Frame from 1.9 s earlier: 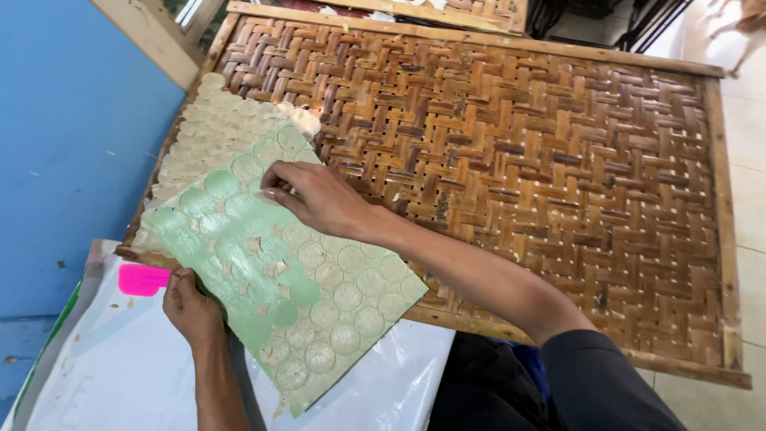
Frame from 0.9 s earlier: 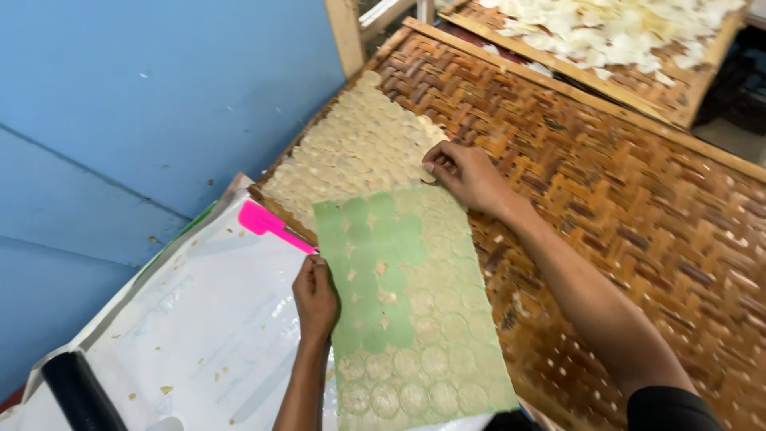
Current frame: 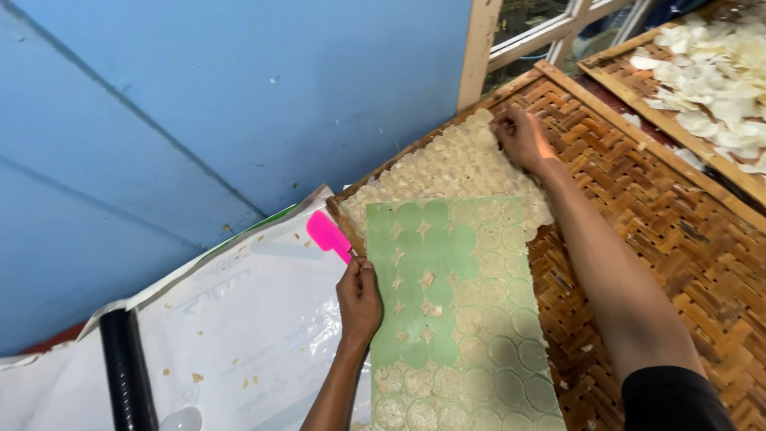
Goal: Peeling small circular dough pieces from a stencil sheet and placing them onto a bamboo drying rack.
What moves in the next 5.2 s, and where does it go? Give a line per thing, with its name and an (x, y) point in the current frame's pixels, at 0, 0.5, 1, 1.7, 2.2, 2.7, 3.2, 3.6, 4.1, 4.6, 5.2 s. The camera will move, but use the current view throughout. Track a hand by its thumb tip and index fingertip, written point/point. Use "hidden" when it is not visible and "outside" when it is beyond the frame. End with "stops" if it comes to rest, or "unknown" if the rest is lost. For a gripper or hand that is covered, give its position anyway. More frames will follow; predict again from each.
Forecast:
right hand: (492, 130)/(492, 126) (494, 123)/(500, 119) (506, 126)/(507, 113) (467, 220)/(474, 206) (461, 228)/(468, 212) (459, 227)/(469, 213) (458, 220)/(466, 209) (452, 225)/(459, 214) (458, 230)/(458, 218) (455, 227)/(458, 215) (466, 205)/(468, 201)

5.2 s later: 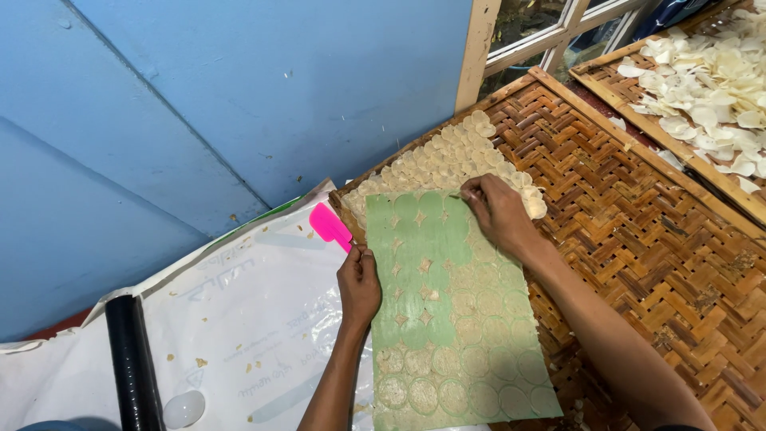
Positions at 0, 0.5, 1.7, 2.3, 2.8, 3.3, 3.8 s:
round dough piece: (461, 193) (488, 144) (495, 139) stops
right hand: (463, 196)/(465, 193) (488, 138)/(493, 139) (502, 130)/(498, 128) (516, 148)/(515, 145) (484, 230)/(484, 220) stops

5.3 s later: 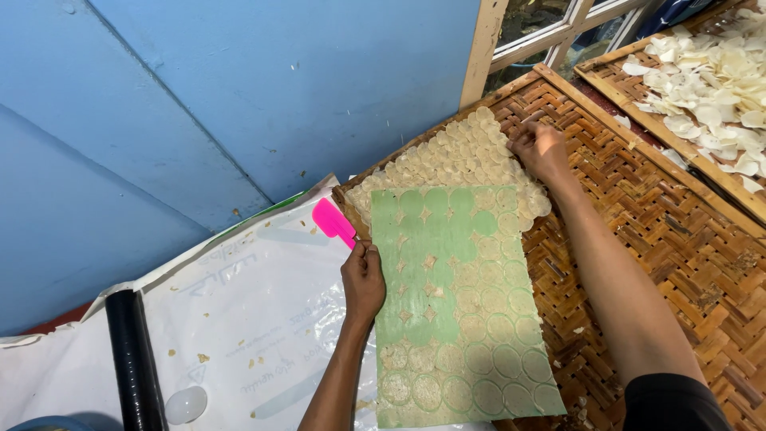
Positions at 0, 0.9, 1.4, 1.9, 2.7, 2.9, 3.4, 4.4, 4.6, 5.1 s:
round dough piece: (483, 199) (486, 197) (487, 194) (485, 195) (487, 192) (500, 171) (513, 160) (518, 157) stops
right hand: (508, 145)/(518, 139) (489, 209)/(491, 198) (489, 199)/(489, 191) (488, 201)/(487, 192) (485, 197)/(487, 191) (497, 168)/(498, 165) (514, 157)/(519, 155) (522, 151)/(527, 145) (514, 183)/(516, 175) (495, 222)/(508, 217)

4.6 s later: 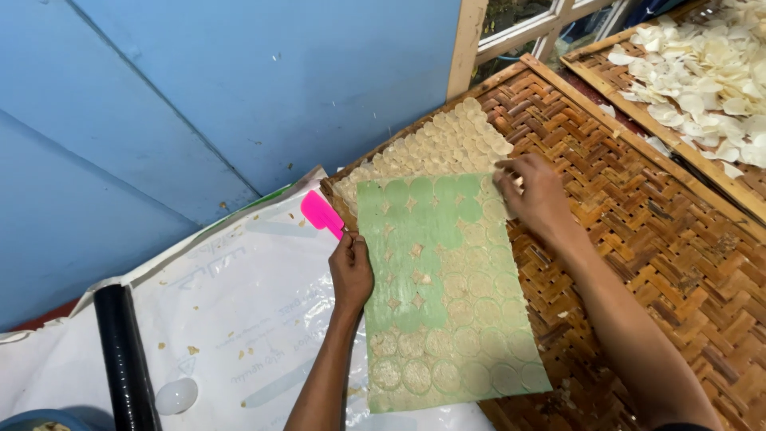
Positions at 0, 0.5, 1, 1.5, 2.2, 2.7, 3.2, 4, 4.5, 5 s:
round dough piece: (493, 208) (488, 212) (490, 209) (491, 205) (525, 164) (516, 153) stops
right hand: (499, 174)/(500, 167) (481, 214)/(493, 209) (485, 212)/(492, 207) (488, 208)/(494, 205) (530, 157)/(532, 158) (515, 149)/(521, 144) (517, 150)/(523, 146) (480, 187)/(492, 182) (483, 187)/(488, 185) (492, 183)/(498, 181)

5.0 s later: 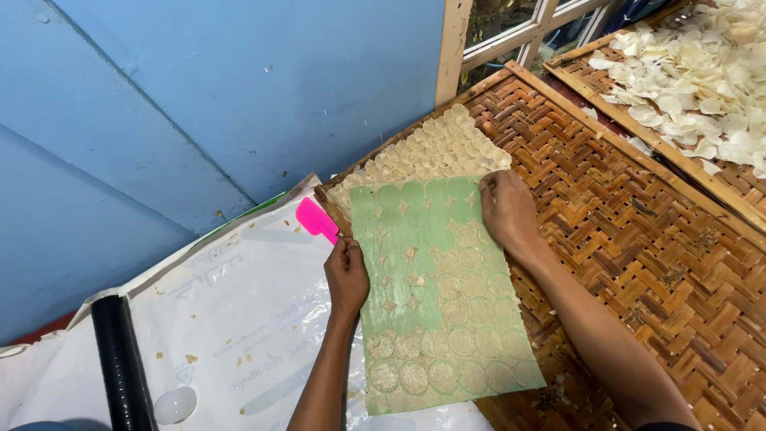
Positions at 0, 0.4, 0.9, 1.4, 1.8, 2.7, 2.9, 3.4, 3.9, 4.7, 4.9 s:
round dough piece: (485, 184) (526, 159) (518, 167) (517, 165) (517, 166) (517, 169) (517, 169) (517, 169) hidden hidden hidden
round dough piece: (466, 236) (464, 237) (464, 236) (466, 236) (466, 235) (467, 235) (469, 233) (470, 232) (515, 191) (527, 182) (525, 182)
right hand: (481, 187)/(487, 185) (530, 156)/(529, 157) (518, 162)/(523, 162) (513, 166)/(517, 157) (510, 176)/(511, 167) (469, 238)/(472, 229) (470, 239)/(474, 231) (468, 234)/(473, 227) (515, 188)/(516, 184) (528, 174)/(532, 173) (528, 175)/(532, 172)

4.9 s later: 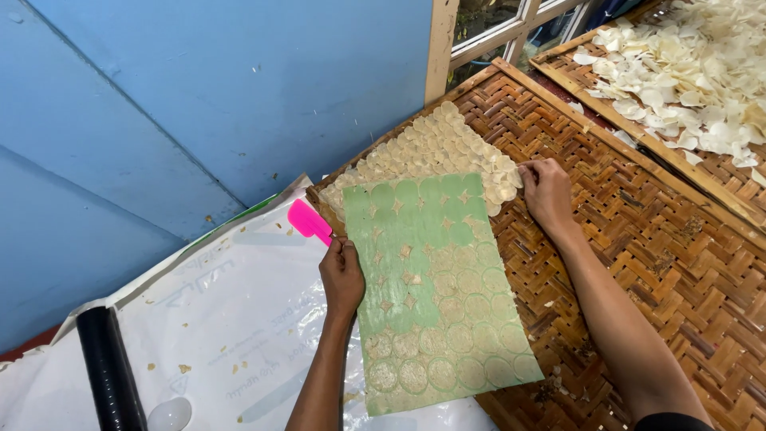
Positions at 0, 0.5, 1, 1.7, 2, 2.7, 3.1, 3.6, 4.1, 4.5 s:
green stencil sheet: (434, 287) (435, 287) (432, 281) (434, 281) (435, 285) (433, 269) (433, 268) (436, 271) (422, 270) (425, 267)
round dough piece: (442, 260) (441, 260) (437, 253) (440, 256) (458, 230) (463, 100) (463, 101) (459, 95) (454, 104) (454, 104)
left hand: (349, 242)/(356, 245) (348, 242)/(354, 245) (343, 239)/(350, 245) (344, 239)/(352, 246) (345, 239)/(353, 245) (348, 239)/(355, 244) (349, 238)/(356, 242) (349, 238)/(355, 243) (330, 242)/(339, 248) (330, 240)/(340, 246)
right hand: (520, 169)/(524, 166) (510, 178)/(519, 163) (436, 257)/(431, 245) (443, 261)/(446, 253) (465, 229)/(464, 221) (459, 102)/(465, 97) (460, 95)/(466, 90) (456, 97)/(467, 86) (467, 185)/(462, 178) (451, 209)/(456, 189)

